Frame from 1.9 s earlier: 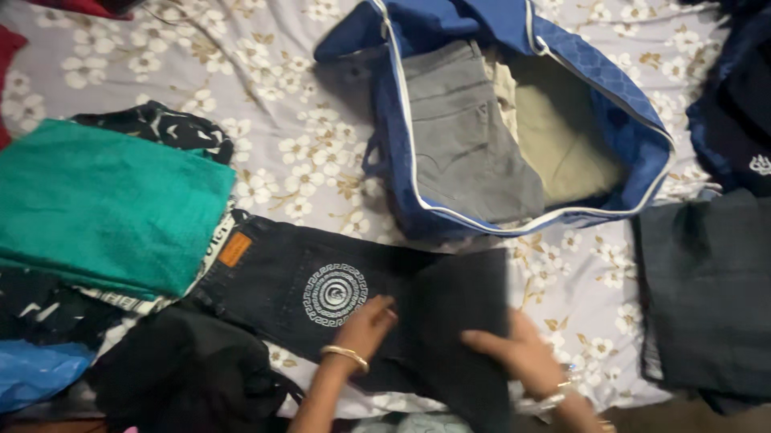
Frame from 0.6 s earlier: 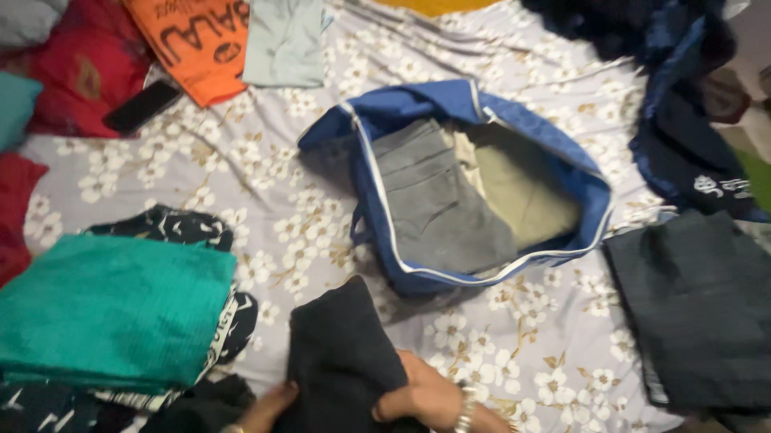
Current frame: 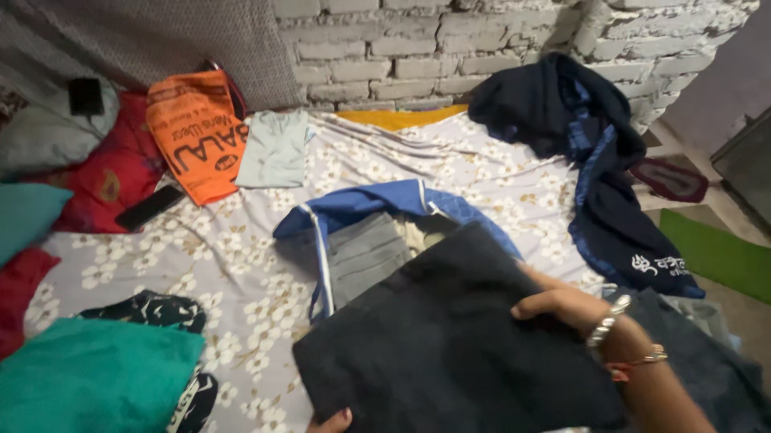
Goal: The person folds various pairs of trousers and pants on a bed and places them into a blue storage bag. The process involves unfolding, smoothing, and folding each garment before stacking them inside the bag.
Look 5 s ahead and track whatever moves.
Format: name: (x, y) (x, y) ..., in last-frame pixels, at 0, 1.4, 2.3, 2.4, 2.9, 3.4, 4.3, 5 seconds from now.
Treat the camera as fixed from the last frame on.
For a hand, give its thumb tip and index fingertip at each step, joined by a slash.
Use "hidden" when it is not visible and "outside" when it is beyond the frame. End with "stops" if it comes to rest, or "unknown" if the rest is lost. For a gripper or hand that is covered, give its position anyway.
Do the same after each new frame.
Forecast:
black jeans with white emblem: (452, 343) (452, 287) (449, 290) (469, 254) (438, 267) (437, 266) (457, 245) (457, 245)
dark grey checked trousers: (693, 367) (693, 367) (693, 367) (693, 367) (693, 367) (693, 367) (693, 367) (638, 364)
blue zippered storage bag: (392, 235) (392, 235) (392, 235) (392, 235) (406, 252) (396, 247) (386, 247) (386, 247)
left hand: (334, 398)/(332, 373) (445, 207)/(437, 209) (454, 207)/(447, 204) (490, 221)/(478, 197) (515, 315)/(515, 296) (479, 237)/(467, 216) (494, 257)/(488, 246) (634, 408)/(612, 374)
right hand: (517, 310)/(499, 272) (467, 335)/(482, 330) (462, 345)/(489, 323) (490, 334)/(507, 307) (520, 282)/(525, 277) (518, 290)/(518, 275) (584, 314)/(585, 312) (635, 377)/(629, 370)

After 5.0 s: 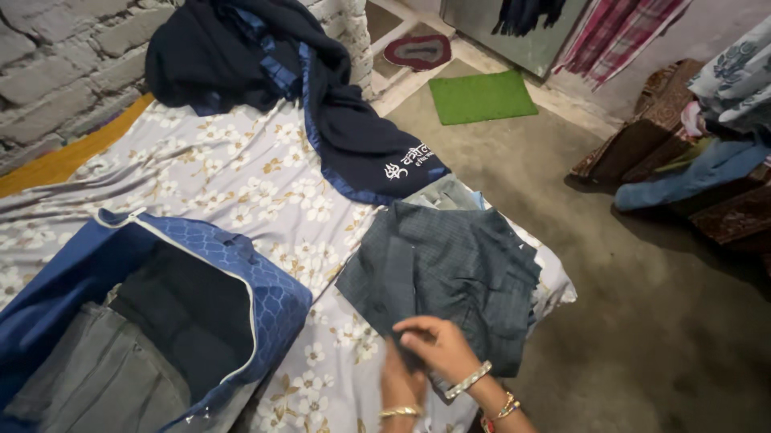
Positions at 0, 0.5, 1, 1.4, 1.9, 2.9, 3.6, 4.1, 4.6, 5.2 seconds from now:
dark grey checked trousers: (440, 283) (420, 285) (391, 295) (402, 295) (373, 342) (345, 367) (135, 252) outside outside outside
left hand: (430, 355)/(406, 329) (373, 355)/(334, 337) (405, 327)/(385, 307) (415, 361)/(385, 303) outside outside unknown
right hand: (413, 334)/(411, 323) (481, 333)/(509, 309) (426, 408)/(427, 358) (420, 392)/(444, 354) (450, 432)/(439, 410) (426, 402)/(422, 384) unknown

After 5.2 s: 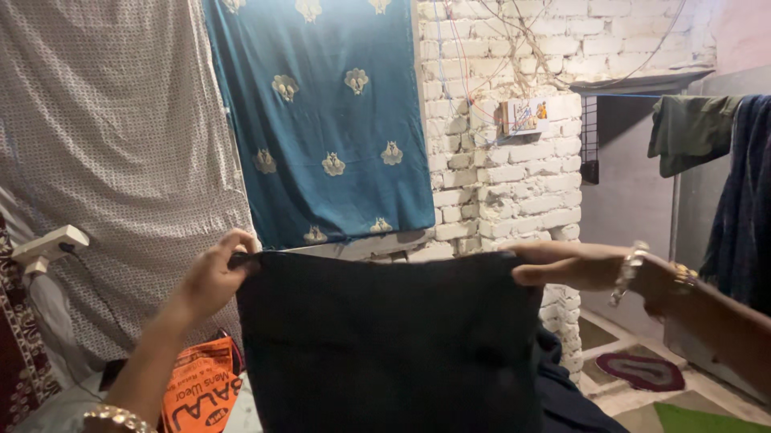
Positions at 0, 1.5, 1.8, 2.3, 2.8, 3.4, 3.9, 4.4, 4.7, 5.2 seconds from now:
dark grey checked trousers: (388, 346) (393, 353) (396, 339) (407, 335) (401, 353) (358, 325) (358, 293) (321, 354) (260, 424) outside
left hand: (255, 265)/(254, 259) (255, 271)/(257, 263) (255, 266)/(258, 249) (387, 234)/(387, 218) (400, 259)/(389, 262) (350, 179)/(357, 179) (268, 133)/(269, 117) (225, 202)/(219, 195) (157, 266)/(142, 255) outside
right hand: (513, 275)/(498, 250) (521, 285)/(517, 273) (538, 236)/(536, 223) (408, 224)/(405, 202) (409, 245)/(411, 237) (416, 322)/(427, 259) (434, 340)/(450, 298) (460, 425)/(450, 388) outside outside

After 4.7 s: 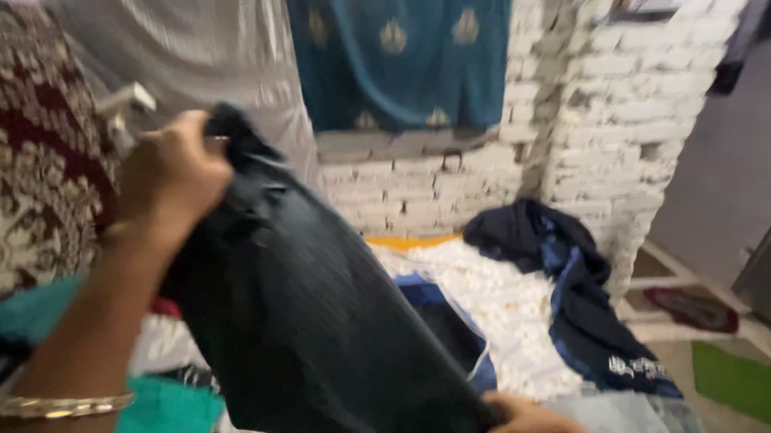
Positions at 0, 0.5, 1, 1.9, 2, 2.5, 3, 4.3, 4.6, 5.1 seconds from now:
dark grey checked trousers: (313, 307) outside outside (246, 416) (245, 406) (228, 360) (235, 355) (264, 432) outside outside
left hand: (220, 139)/(204, 125) (232, 429)/(213, 432) outside (172, 389)/(243, 371) (175, 378)/(243, 361) (167, 334)/(171, 325) (180, 317)/(165, 296) outside outside outside
right hand: (500, 407)/(493, 373) outside outside (264, 339)/(251, 343) (257, 335)/(248, 339) (264, 304)/(257, 297) (278, 293)/(284, 291) outside/(312, 427) outside outside

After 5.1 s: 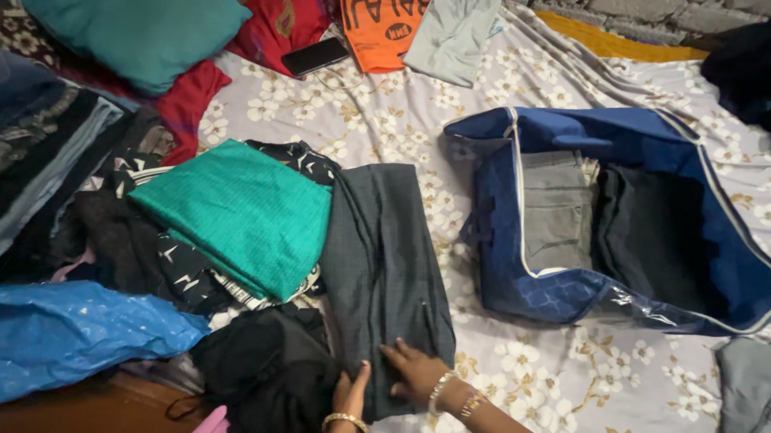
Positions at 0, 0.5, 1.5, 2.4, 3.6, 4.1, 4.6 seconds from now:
dark grey checked trousers: (385, 283) (393, 311) (395, 310) (534, 252) (544, 213) (521, 233) (550, 216)
left hand: (368, 359)/(348, 365) (407, 399)/(428, 411) (366, 318)/(350, 310) (528, 259)/(495, 244) (550, 167)/(541, 136) (544, 147)/(551, 145) (560, 184)/(576, 140)
right hand: (395, 394)/(385, 344) (440, 417)/(419, 385) (427, 302)/(434, 314) (585, 268)/(591, 270) (527, 228)/(543, 185) (519, 203)/(532, 170) (567, 197)/(565, 177)

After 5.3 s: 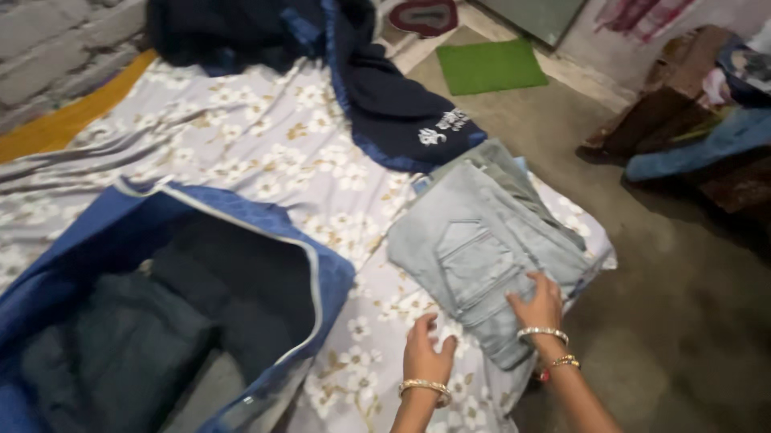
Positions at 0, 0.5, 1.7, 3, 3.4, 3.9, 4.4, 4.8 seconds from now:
light blue-grey jeans: (482, 259) (475, 268) (445, 321) (242, 310) (257, 307) (279, 293) (263, 289) (243, 284)
blue zippered storage bag: (175, 319) (175, 319) (175, 319) (175, 319) (175, 319) (214, 308) (203, 306) (201, 300)
left hand: (453, 340)/(433, 314) (479, 348)/(464, 335) (427, 329)/(423, 317) (228, 345)/(226, 338) (248, 348)/(261, 340) (276, 335)/(270, 331) (228, 308)/(223, 307) (190, 269)/(122, 274)
right hand: (506, 297)/(527, 275) (535, 297)/(550, 269) (463, 412)/(456, 372) (304, 268)/(314, 244) (266, 232)/(260, 183) (298, 210)/(294, 199) (225, 175)/(202, 160) (215, 171)/(186, 168)

